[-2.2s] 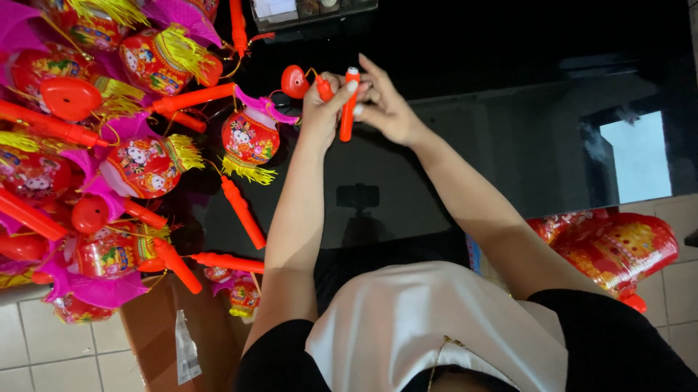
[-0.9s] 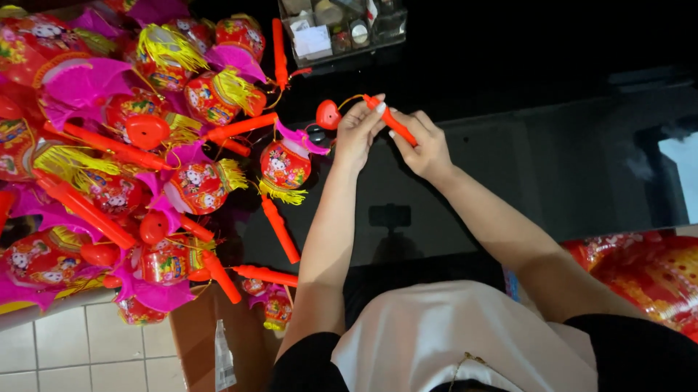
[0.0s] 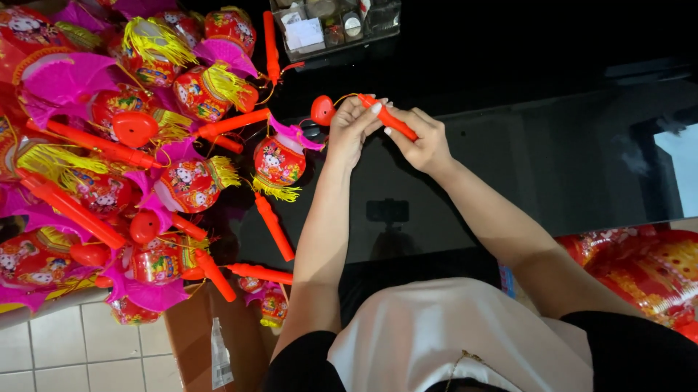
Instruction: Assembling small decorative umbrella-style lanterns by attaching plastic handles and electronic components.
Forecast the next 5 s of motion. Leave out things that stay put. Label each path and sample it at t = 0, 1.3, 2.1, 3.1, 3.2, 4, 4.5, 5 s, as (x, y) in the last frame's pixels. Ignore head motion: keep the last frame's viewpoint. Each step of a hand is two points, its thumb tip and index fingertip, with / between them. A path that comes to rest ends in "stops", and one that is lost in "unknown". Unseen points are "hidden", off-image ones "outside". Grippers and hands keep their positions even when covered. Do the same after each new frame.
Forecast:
red plastic handle tube: (396, 123) (393, 133) (401, 136) (399, 135) (397, 132) (402, 138) (395, 131) (396, 134)
left hand: (380, 106)/(376, 93) (383, 118)/(383, 101) (384, 119)/(384, 96) (389, 117)/(383, 97) (386, 117)/(379, 98) (384, 117)/(395, 104) (392, 115)/(387, 114) (393, 112)/(393, 113)
right hand: (391, 127)/(387, 112) (397, 119)/(388, 137) (398, 115)/(392, 132) (385, 139)/(392, 123) (384, 139)/(392, 126) (397, 111)/(407, 152) (394, 123)/(384, 136) (393, 119)/(389, 139)

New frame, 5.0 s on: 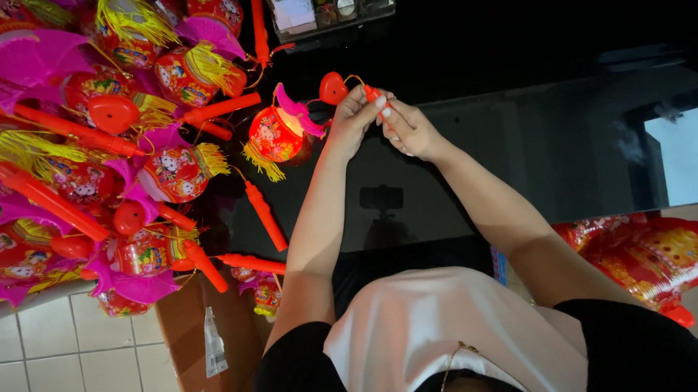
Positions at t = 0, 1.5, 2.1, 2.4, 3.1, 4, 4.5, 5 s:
red lantern with pink roof and yellow tassel: (277, 133) (354, 119) (358, 122) (358, 124) (355, 131) (356, 129) (378, 188) (388, 198)
red plastic handle tube: (390, 119) (406, 113) (404, 109) (401, 119) (403, 124) (395, 125) (405, 148) (422, 165)
left hand: (387, 96)/(387, 96) (341, 131)/(352, 111) (342, 136)/(356, 112) (344, 136)/(357, 111) (344, 156)/(360, 107) (364, 161)/(352, 111) (374, 202)/(379, 181) (377, 216)/(387, 206)
right hand: (387, 104)/(383, 124) (407, 89)/(385, 99) (408, 83)/(387, 104) (399, 92)/(380, 100) (401, 100)/(381, 111) (393, 118)/(383, 105) (429, 196)/(409, 186) (440, 215)/(420, 203)

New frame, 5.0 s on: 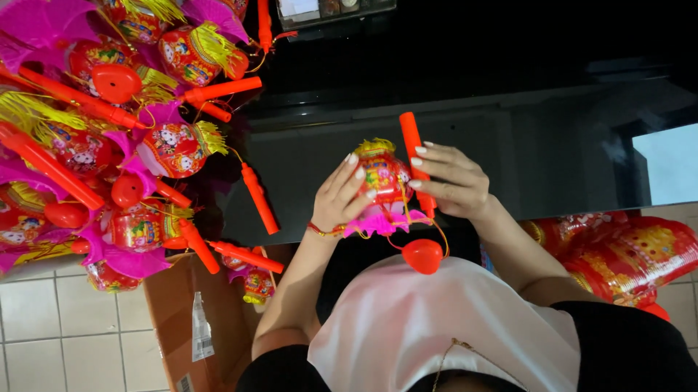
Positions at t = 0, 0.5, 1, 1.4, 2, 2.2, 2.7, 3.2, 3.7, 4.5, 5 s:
red lantern with pink roof and yellow tassel: (381, 182) (386, 155) (371, 141) (365, 136) (366, 135) (351, 128) (287, 108) stops
red plastic handle tube: (414, 150) (425, 146) (416, 136) (416, 138) (415, 141) (412, 141) (400, 136) (413, 108) (389, 98) (397, 94) (400, 94)
left hand: (369, 201)/(379, 192) (384, 170)/(378, 136) (364, 155)/(366, 130) (359, 148)/(366, 126) (355, 152)/(360, 126) (346, 146)/(338, 118) (350, 141)/(290, 113) (394, 87)/(390, 66) (386, 92)/(390, 78) (371, 83)/(371, 72) (372, 82)/(371, 73)
right hand: (429, 199)/(411, 186) (425, 118)/(407, 120) (420, 114)/(398, 115) (417, 116)/(397, 113) (417, 122)/(396, 121) (411, 124)/(394, 112) (396, 123)/(382, 122) (411, 86)/(398, 98) (397, 109)/(397, 123) (398, 102)/(406, 90) (405, 102)/(410, 88)

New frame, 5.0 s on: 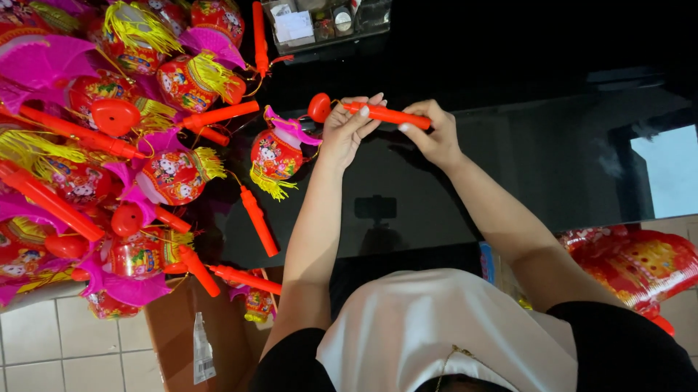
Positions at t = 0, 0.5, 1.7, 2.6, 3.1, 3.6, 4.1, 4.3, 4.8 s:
red plastic handle tube: (398, 118) (396, 118) (391, 133) (380, 130) (356, 152) (365, 122) (415, 105) (374, 123) (374, 110)
blue and white battery: hidden hidden hidden hidden (343, 115) (347, 126) (349, 125) (351, 123) (362, 104)
blue and white battery: hidden hidden hidden hidden hidden (345, 146) (360, 127) (362, 124) (370, 101)
left hand: (370, 107)/(369, 98) (364, 106)/(364, 98) (362, 100)/(363, 110) (352, 95)/(358, 104) (330, 92)/(346, 99) (349, 100)/(367, 107) (344, 96)/(355, 100) (341, 98)/(354, 98) (323, 98)/(337, 96)
right hand: (403, 125)/(407, 111) (402, 127)/(408, 113) (392, 140)/(399, 130) (386, 145)/(391, 136) (365, 180)/(356, 175) (368, 112)/(366, 97) (415, 65)/(420, 72) (355, 134)/(359, 107) (371, 116)/(374, 89)

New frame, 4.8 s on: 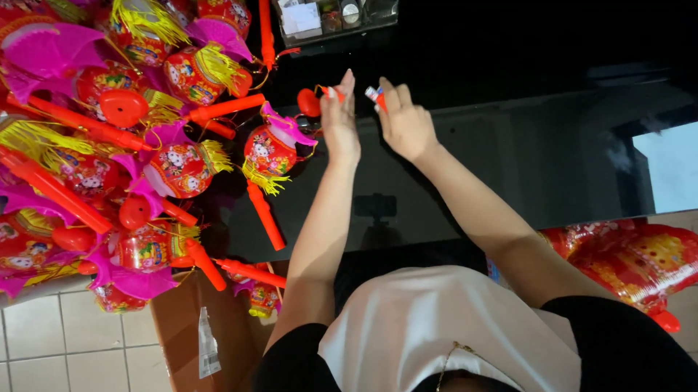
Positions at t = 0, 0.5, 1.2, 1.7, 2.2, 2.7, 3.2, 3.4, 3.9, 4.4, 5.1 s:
red plastic handle tube: (382, 102) (389, 99) (364, 117) (381, 119) (383, 115) (386, 115) stops
left hand: (330, 90)/(344, 88) (341, 88)/(354, 81) (336, 87)/(349, 84) (351, 91)/(351, 75) (350, 91)/(349, 79) (354, 94)/(352, 80) (354, 95)/(352, 81) (354, 95)/(350, 81) (356, 96)/(351, 83) (357, 97)/(353, 83) (362, 98)/(359, 85)
right hand: (379, 109)/(382, 81) (378, 101)/(386, 72) (374, 138)/(366, 132) (381, 129)/(384, 117) (386, 121)/(386, 115) (391, 119)/(395, 119) (391, 120)/(393, 122) (380, 124)/(389, 109) (380, 124)/(390, 107) (385, 117)/(392, 106) (381, 124)/(391, 110)

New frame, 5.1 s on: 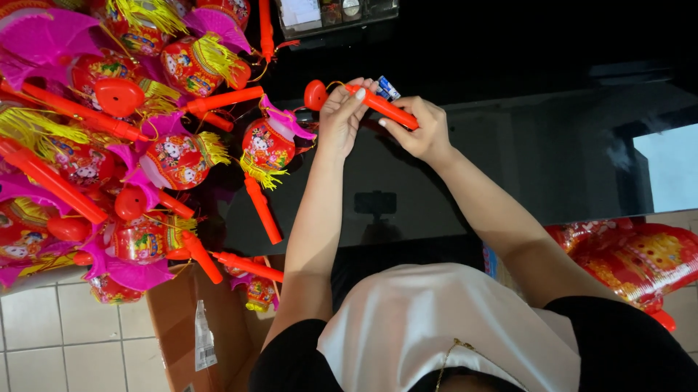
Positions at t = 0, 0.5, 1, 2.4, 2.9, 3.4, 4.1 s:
red lantern with pink roof and yellow tassel: (268, 144) (268, 144) (268, 144) (268, 144) (296, 130) (389, 138) (306, 235)
red plastic handle tube: (392, 111) (393, 112) (394, 111) (392, 112) (403, 105) (439, 123) (312, 189)
left hand: (364, 93)/(361, 80) (365, 97)/(360, 74) (367, 97)/(363, 78) (370, 103)/(363, 83) (396, 147)/(398, 123) (379, 202)/(333, 125) (299, 254)/(263, 234)
right hand: (383, 119)/(393, 105) (387, 113)/(391, 108) (387, 115)/(390, 105) (391, 113)/(394, 119) (410, 111)/(410, 108) (455, 142)/(428, 125) (322, 203)/(317, 203)

